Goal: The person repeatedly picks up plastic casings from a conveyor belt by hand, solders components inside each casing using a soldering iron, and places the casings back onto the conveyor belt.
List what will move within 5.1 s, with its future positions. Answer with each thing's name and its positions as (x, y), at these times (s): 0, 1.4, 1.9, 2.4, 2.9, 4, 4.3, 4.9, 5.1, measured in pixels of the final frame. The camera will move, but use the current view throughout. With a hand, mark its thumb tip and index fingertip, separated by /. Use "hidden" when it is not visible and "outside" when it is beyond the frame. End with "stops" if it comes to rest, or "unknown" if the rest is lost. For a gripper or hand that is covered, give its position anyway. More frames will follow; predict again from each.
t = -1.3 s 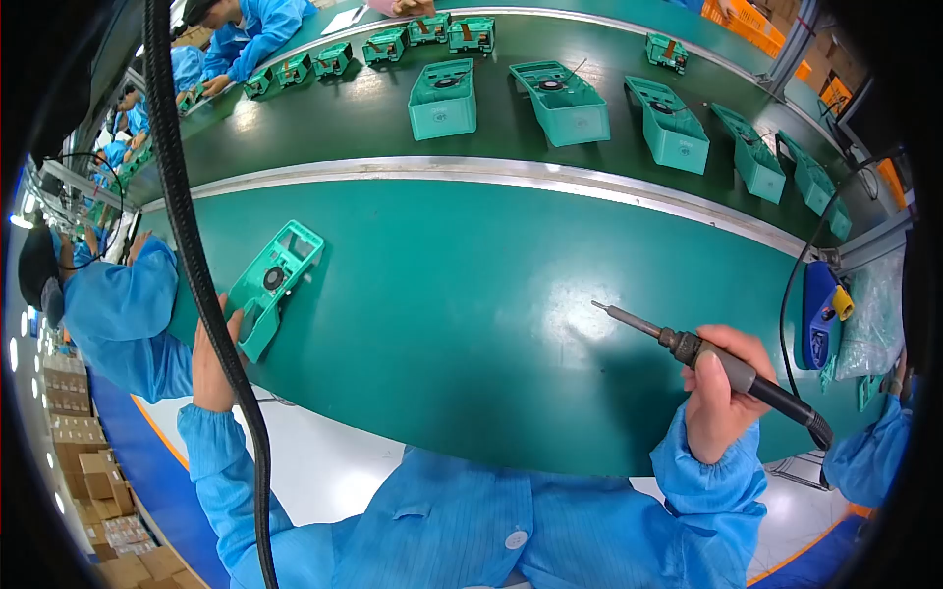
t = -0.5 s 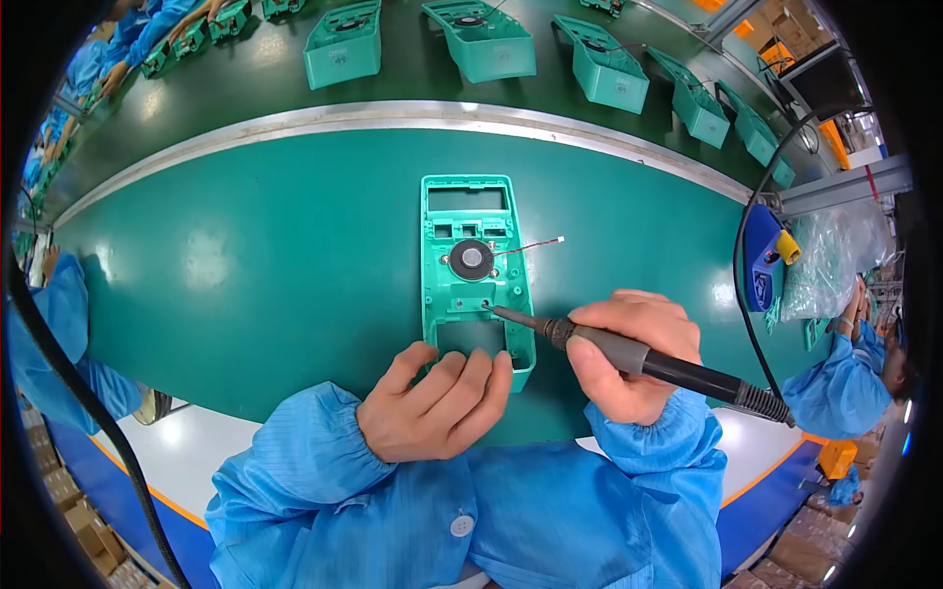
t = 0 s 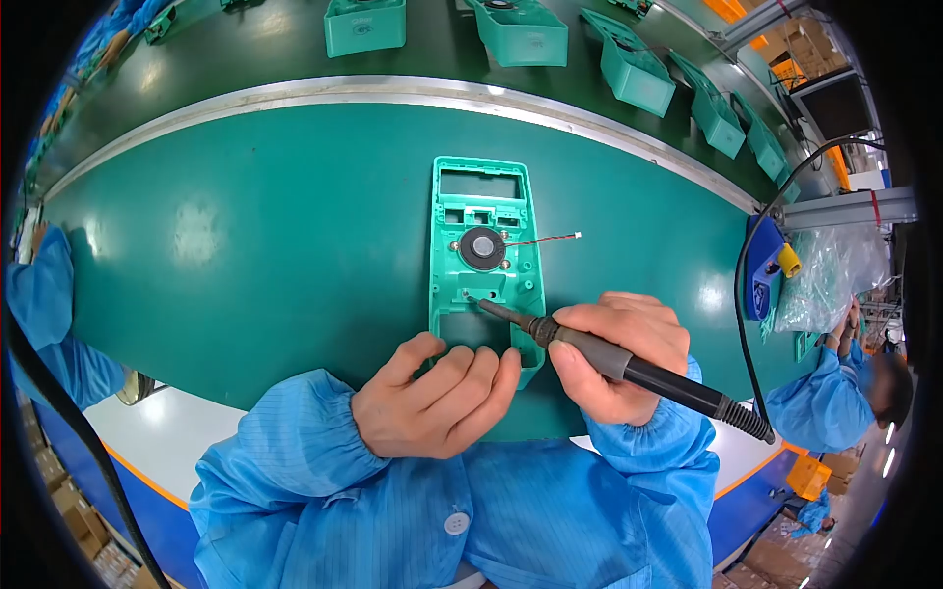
green plastic casing with speaker: (485, 265) (485, 259) (486, 258) (487, 257) (487, 256) outside (313, 15) stops
corded soldering iron: (611, 361) (621, 323) (611, 316) (612, 316) (613, 315) (651, 276) (624, 281) (598, 271) (592, 272)
left hand: (482, 375)/(506, 357) (484, 372)/(505, 355) (483, 371)/(504, 354) (493, 376)/(506, 355) (483, 368)/(506, 352) (276, 51)/(275, 5) (311, 68)/(303, 7) (459, 330)/(478, 320) (443, 338)/(461, 320)
right hand: (547, 345)/(561, 321) (559, 319)/(572, 289) (553, 313)/(563, 286) (553, 311)/(563, 284) (555, 310)/(563, 282) (593, 279)/(629, 240) (586, 274)/(617, 244) (560, 266)/(590, 234) (557, 260)/(580, 230)

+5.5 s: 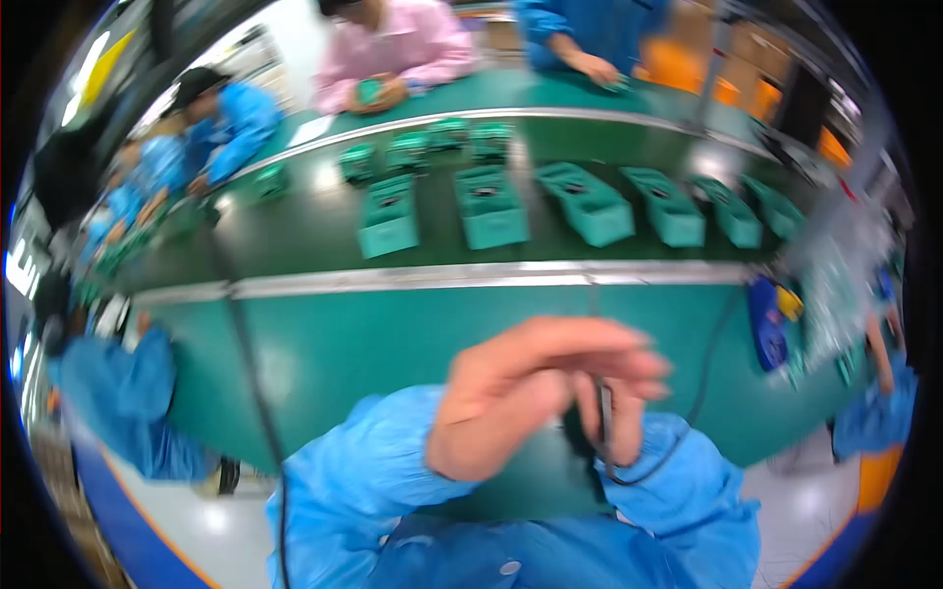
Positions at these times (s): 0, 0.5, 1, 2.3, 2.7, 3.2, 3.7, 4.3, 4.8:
corded soldering iron: (603, 398) (574, 311) (563, 321) (566, 407) (552, 408) (536, 410) (512, 408) (512, 401) (502, 397)
left hand: (546, 388)/(621, 342) (325, 566)/(586, 556) (281, 585)/outside (557, 455)/(558, 441) (547, 457)/(549, 444) (534, 453)/(539, 444) (511, 474)/(525, 464) (507, 460)/(520, 448) (495, 457)/(510, 439)
right hand: (564, 380)/(567, 358) (566, 382)/(562, 355) (556, 384)/(553, 360) (540, 416)/(538, 393) (525, 414)/(523, 394) (511, 419)/(505, 390) (488, 406)/(487, 382) (489, 403)/(486, 378) (481, 402)/(480, 381)

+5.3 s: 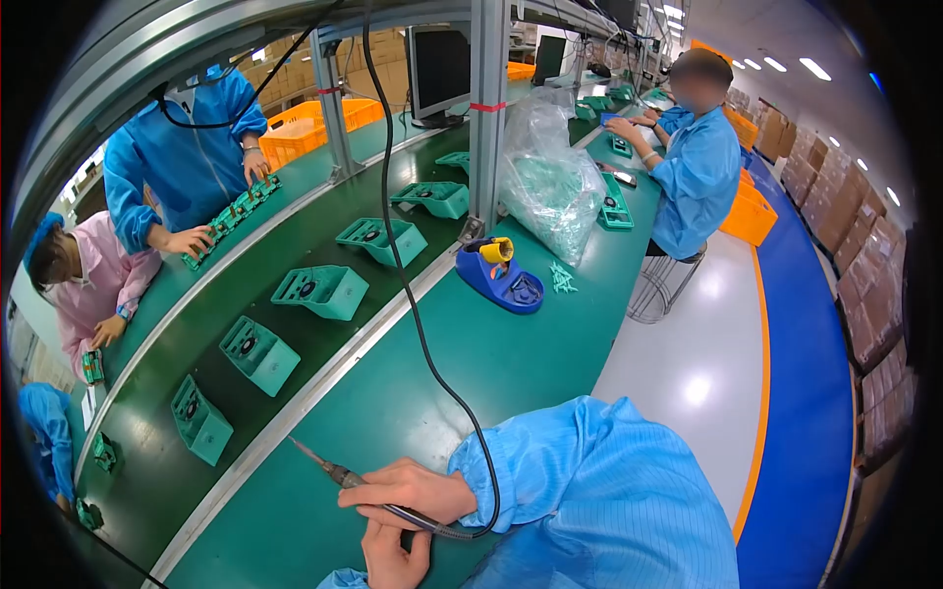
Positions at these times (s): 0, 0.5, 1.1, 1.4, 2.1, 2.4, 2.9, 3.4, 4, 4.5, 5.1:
corded soldering iron: (374, 496) (367, 499) (373, 502) (373, 504) (375, 503) (371, 501) (367, 504) (372, 488) (368, 491) (364, 495) (275, 479)
left hand: (426, 529)/(414, 507) (421, 535)/(411, 513) (425, 535)/(411, 511) (424, 536)/(416, 519) (439, 540)/(420, 516) (440, 544)/(416, 516) (433, 548)/(406, 520) (416, 550)/(407, 535) (412, 547)/(406, 544) (391, 547)/(382, 531) (158, 568)/(252, 463)
right hand: (366, 514)/(343, 496) (362, 517)/(338, 498) (367, 517)/(342, 501) (369, 519)/(343, 504) (365, 517)/(340, 506) (364, 518)/(336, 506) (359, 521)/(330, 507) (355, 502)/(334, 486) (359, 504)/(339, 493) (355, 509)/(334, 496) (319, 515)/(326, 540)

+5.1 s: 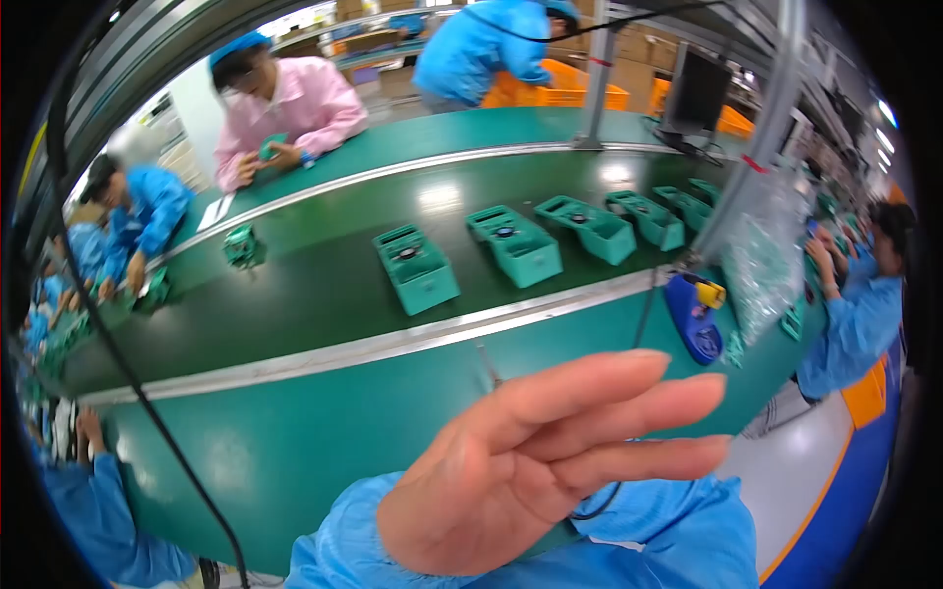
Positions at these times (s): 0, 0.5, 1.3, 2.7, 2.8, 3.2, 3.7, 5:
corded soldering iron: (494, 375) (480, 368) (463, 358) (520, 453) (512, 452) (510, 449) (507, 447) (477, 426)
left hand: (460, 431)/(651, 350) (302, 363)/(535, 301) (273, 420)/(501, 344) outside outside outside outside outside
right hand: (518, 430)/(501, 456) (491, 443)/(482, 420) (484, 446)/(472, 422) (486, 459)/(477, 434) (487, 460)/(477, 432) (488, 457)/(479, 433) (487, 456)/(473, 431) (472, 471)/(456, 441)

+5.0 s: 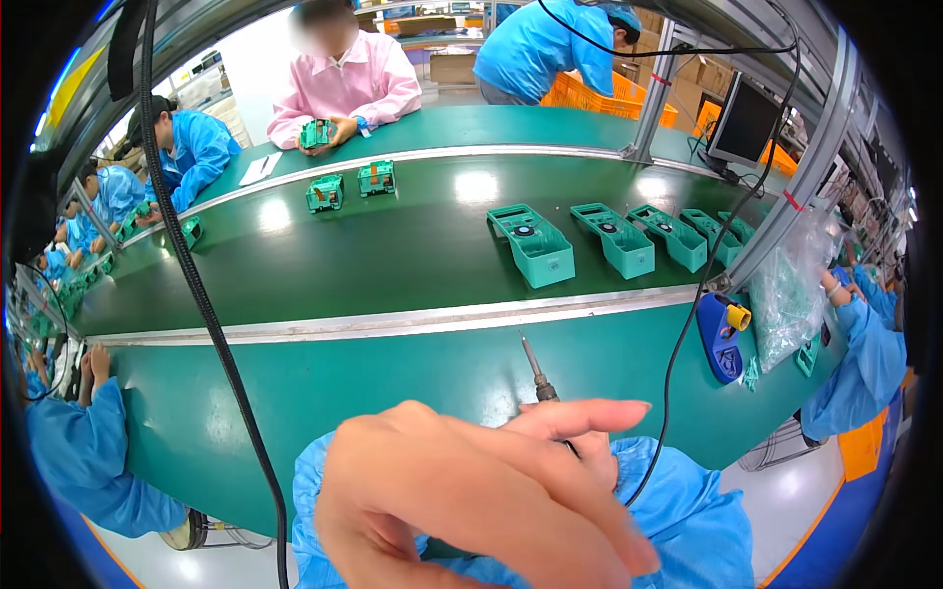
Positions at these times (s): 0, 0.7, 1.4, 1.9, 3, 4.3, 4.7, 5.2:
corded soldering iron: (550, 398) (565, 451) (566, 410) (564, 416) (539, 428) (535, 423) stops
left hand: outside/(560, 585) (597, 575)/(660, 497) (647, 567)/(650, 559) (627, 533)/(633, 529) (592, 561)/(616, 550) (593, 565)/(610, 557) (587, 564)/(608, 555) (581, 564)/(607, 553)
right hand: (537, 440)/(532, 410) (531, 430)/(534, 396) (546, 402)/(547, 384) (538, 416)/(540, 394) (514, 417)/(514, 399) (513, 411)/(512, 394) stops

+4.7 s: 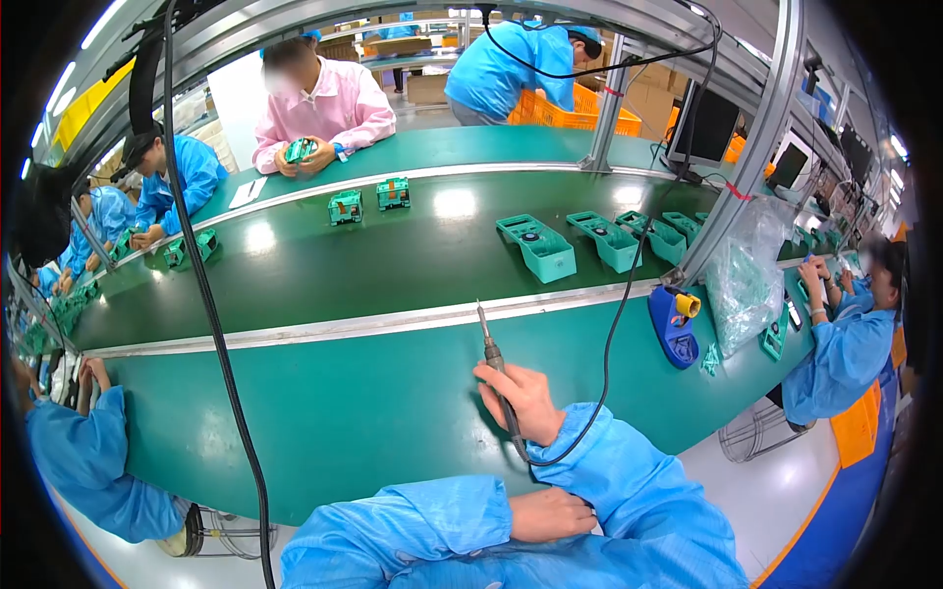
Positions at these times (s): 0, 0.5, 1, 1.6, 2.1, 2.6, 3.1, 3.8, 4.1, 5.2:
corded soldering iron: (502, 395) (502, 393) (498, 391) (492, 391) (489, 393) (487, 394) (477, 400) stops
left hand: (568, 532)/(587, 521) (562, 532)/(586, 520) (557, 534)/(581, 523) (562, 539)/(575, 528) (585, 530)/(585, 530) (581, 533)/(592, 528) (589, 525)/(595, 518) (587, 520)/(590, 513) stops
right hand: (485, 386)/(480, 370) (484, 385)/(479, 367) (481, 383)/(475, 366) (480, 389)/(466, 373) (476, 387)/(462, 374) (475, 389)/(462, 375) (462, 399)/(450, 386) stops

